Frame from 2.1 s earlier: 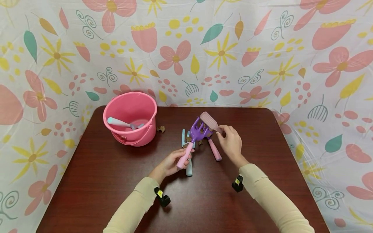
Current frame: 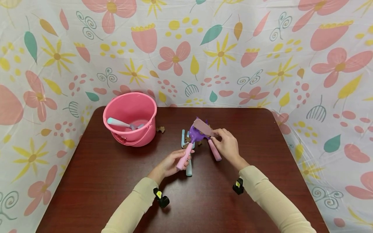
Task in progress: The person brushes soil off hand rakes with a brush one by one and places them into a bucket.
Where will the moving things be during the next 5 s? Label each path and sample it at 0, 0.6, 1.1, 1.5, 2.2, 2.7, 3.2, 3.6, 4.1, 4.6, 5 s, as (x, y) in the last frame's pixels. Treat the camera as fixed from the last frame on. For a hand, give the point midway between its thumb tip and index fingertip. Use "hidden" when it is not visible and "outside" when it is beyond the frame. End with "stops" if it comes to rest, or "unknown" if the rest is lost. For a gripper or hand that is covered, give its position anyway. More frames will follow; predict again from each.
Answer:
purple hand rake with pink handle: (192, 142) (193, 143) (189, 143) (188, 139) (189, 136) (186, 136) (182, 133) (178, 129) (169, 121) (157, 115) (149, 111)
dusty pink brush: (205, 129) (210, 125) (215, 124) (215, 125) (217, 128) (216, 128) stops
left hand: (196, 152) (196, 154) (193, 153) (191, 149) (187, 145) (182, 142) (178, 137) (173, 133) (163, 125) (153, 120) (143, 116)
right hand: (218, 135) (223, 131) (227, 131) (228, 133) (229, 135) (230, 136) stops

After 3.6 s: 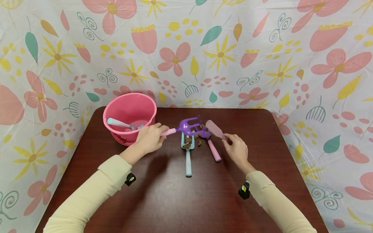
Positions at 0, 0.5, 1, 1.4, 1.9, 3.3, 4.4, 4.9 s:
purple hand rake with pink handle: (178, 129) (169, 121) (157, 115) (150, 111) (137, 108) (127, 114) (126, 123) (128, 126)
left hand: (173, 133) (163, 126) (153, 120) (143, 117) (130, 113) (121, 116) (123, 119) (124, 115)

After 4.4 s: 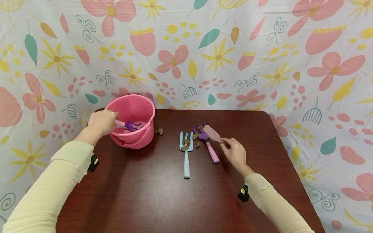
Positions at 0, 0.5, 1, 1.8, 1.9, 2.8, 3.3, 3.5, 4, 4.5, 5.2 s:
left hand: (122, 120) (123, 117) (136, 118) (163, 129) (166, 132) (181, 145) (187, 153) (189, 155) (193, 158) (194, 161) (186, 158)

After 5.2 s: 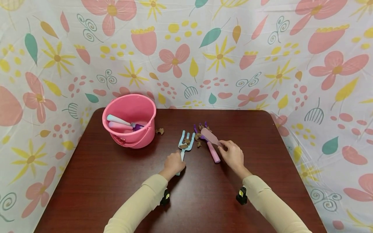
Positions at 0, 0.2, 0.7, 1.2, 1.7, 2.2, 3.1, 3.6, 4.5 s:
dusty pink brush: (211, 137) (211, 137) (211, 137) (211, 136) (210, 136) (207, 135) (199, 136) (194, 139) (192, 141)
light blue hand rake: (183, 152) (181, 151) (176, 150) (173, 149) (171, 149) (172, 149) (179, 147) (183, 148) (184, 148)
left hand: (187, 158) (185, 158) (177, 156) (174, 156) (171, 156) (171, 156) (177, 153) (181, 154) (182, 154)
right hand: (225, 144) (225, 144) (225, 144) (225, 144) (224, 143) (221, 142) (213, 142) (209, 143) (207, 145)

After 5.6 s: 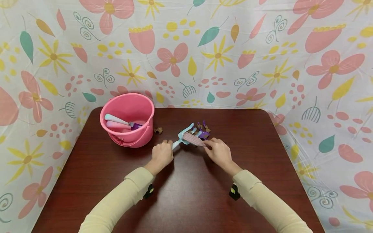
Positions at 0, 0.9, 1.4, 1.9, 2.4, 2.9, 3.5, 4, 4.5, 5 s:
dusty pink brush: (195, 140) (198, 140) (194, 139) (188, 139) (193, 138) (196, 136) (199, 135) (202, 135) (192, 138) (196, 138)
right hand: (210, 145) (215, 145) (209, 144) (204, 144) (207, 142) (211, 141) (215, 141) (216, 141) (207, 143) (210, 143)

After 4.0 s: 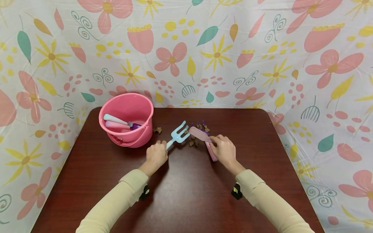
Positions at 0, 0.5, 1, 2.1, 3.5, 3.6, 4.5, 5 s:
dusty pink brush: (201, 135) (191, 138) (195, 138) (201, 133) (201, 134) (204, 133) (194, 138) (199, 137)
right hand: (215, 140) (206, 143) (209, 143) (216, 139) (216, 139) (218, 138) (210, 143) (214, 141)

